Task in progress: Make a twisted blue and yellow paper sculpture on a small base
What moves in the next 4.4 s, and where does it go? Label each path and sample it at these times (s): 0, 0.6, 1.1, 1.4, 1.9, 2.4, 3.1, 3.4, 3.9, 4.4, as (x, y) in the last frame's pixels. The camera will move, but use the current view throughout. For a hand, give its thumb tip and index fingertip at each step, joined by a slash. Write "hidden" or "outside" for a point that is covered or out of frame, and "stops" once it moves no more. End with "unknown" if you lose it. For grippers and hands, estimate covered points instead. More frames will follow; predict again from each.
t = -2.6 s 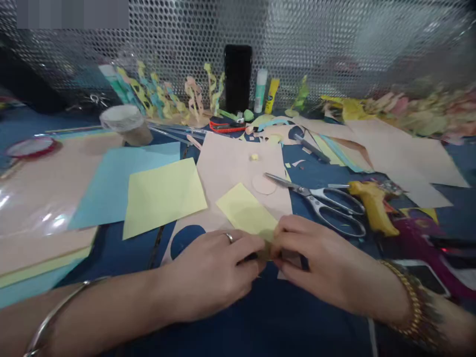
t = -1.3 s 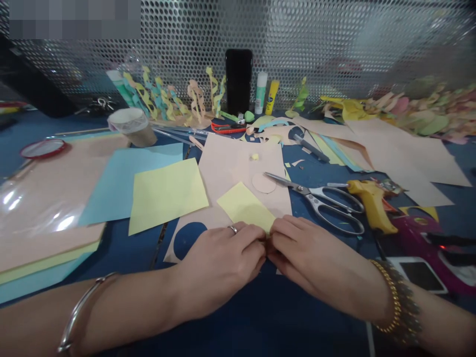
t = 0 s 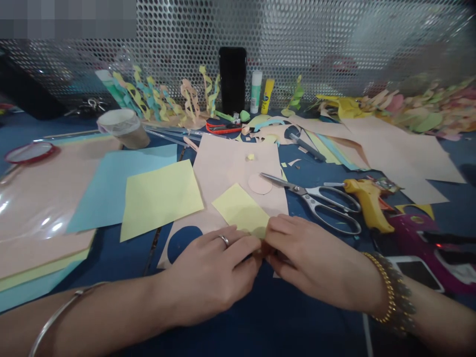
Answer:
left hand: (253, 267)/(258, 260) (253, 267)/(261, 258) (253, 268)/(256, 261) (256, 263)/(255, 261) (257, 251)/(254, 252) (255, 270)/(259, 259) (251, 272)/(263, 258) stops
right hand: (271, 257)/(266, 256) (275, 260)/(275, 263) (272, 258)/(273, 261) (272, 260)/(273, 260) (270, 257)/(272, 258) (273, 255)/(265, 254) (275, 244)/(273, 252) (276, 248)/(273, 255) (285, 258)/(273, 261) (287, 258)/(273, 259)

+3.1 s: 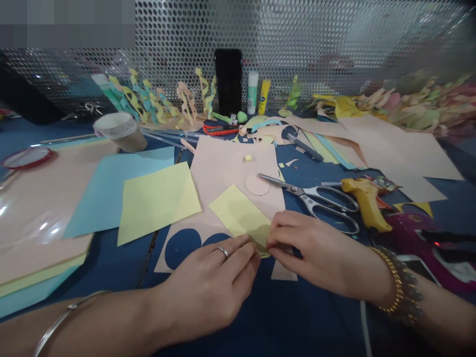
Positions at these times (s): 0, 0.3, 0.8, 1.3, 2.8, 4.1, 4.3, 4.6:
left hand: (249, 275)/(260, 260) (247, 274)/(260, 259) (246, 274)/(261, 255) (246, 276)/(260, 256) (244, 277)/(260, 253) (245, 276)/(246, 268) (245, 275)/(251, 262) (242, 273)/(253, 258)
right hand: (272, 245)/(270, 254) (273, 249)/(270, 257) (282, 259)/(270, 263) (284, 259)/(270, 261) (278, 280)/(262, 259) (274, 271)/(262, 252) (275, 269)/(261, 253) (292, 248)/(274, 234)

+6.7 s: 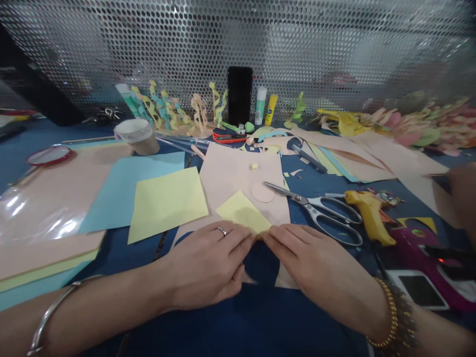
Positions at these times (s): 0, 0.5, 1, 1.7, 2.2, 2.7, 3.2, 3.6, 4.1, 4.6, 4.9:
small yellow paper strip: (244, 215) (243, 214) (242, 213) (240, 211) (242, 211) (239, 209) (233, 207) (237, 208) (236, 204) (238, 203) (241, 202)
left hand: (245, 264)/(257, 238) (242, 259)/(259, 239) (242, 255)/(255, 233) (243, 265)/(252, 249) (239, 252)/(248, 238) (226, 235)/(243, 221) (231, 242)/(243, 231) (230, 239)/(232, 237) (228, 234)/(238, 221) (235, 226)/(234, 226) (236, 217)/(231, 223)
right hand: (284, 255)/(261, 239) (281, 249)/(259, 227) (280, 252)/(259, 237) (266, 247)/(253, 227) (293, 231)/(267, 211) (267, 245)/(253, 230) (257, 231)/(244, 220) (278, 215)/(252, 199) (261, 229)/(244, 220) (272, 212)/(248, 196) (294, 217)/(273, 207)

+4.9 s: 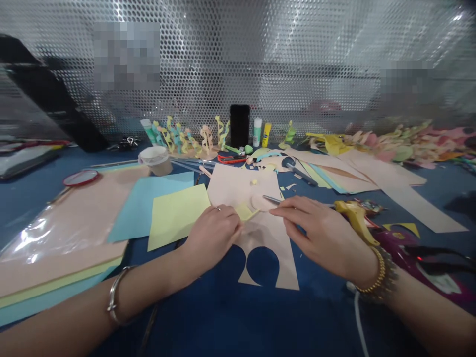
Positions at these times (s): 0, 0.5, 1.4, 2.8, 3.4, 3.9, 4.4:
small yellow paper strip: (245, 212) (258, 235) (251, 232) (245, 223) (261, 208) (270, 219) (266, 223)
left hand: (241, 225)/(237, 231) (249, 245)/(249, 252) (237, 263)/(255, 251) (240, 224)/(246, 219) (266, 210)/(269, 221) (274, 233)/(275, 238) (273, 232)/(271, 232)
right hand: (288, 221)/(272, 214) (278, 255)/(266, 246) (270, 242)/(256, 226) (252, 220)/(255, 223) (286, 189)/(276, 183) (268, 211)/(273, 224) (265, 218)/(260, 222)

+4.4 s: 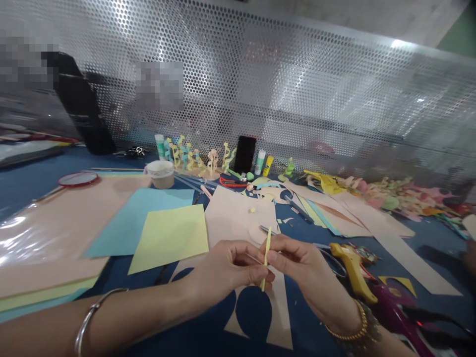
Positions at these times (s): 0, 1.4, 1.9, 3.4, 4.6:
small yellow paper strip: (266, 259) (261, 253) (258, 256) (249, 276) (239, 248)
left hand: (273, 271)/(269, 271) (260, 247)/(267, 248) (254, 246)/(261, 240) (234, 260)/(234, 258) (206, 247)/(213, 246)
right hand: (265, 254)/(259, 257) (260, 259)/(259, 268) (258, 261)/(251, 264) (259, 269)/(275, 262) (270, 247)/(270, 244)

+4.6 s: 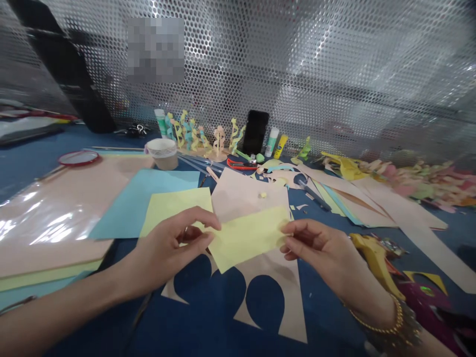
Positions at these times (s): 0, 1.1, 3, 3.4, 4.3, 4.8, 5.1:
small yellow paper strip: (249, 237) (249, 248) (254, 262) (242, 256) (243, 255) (243, 253) (246, 251)
left hand: (212, 235)/(219, 234) (220, 273)/(233, 266) (250, 287)/(235, 273) (234, 283)/(244, 278) (227, 319)/(254, 288) (243, 301)/(249, 287) (254, 281)/(250, 284)
right hand: (285, 237)/(283, 234) (286, 241)/(272, 229) (266, 281)/(264, 288) (261, 283)/(257, 290) (262, 278)/(256, 288) (264, 283)/(261, 289) (266, 283)/(266, 290)

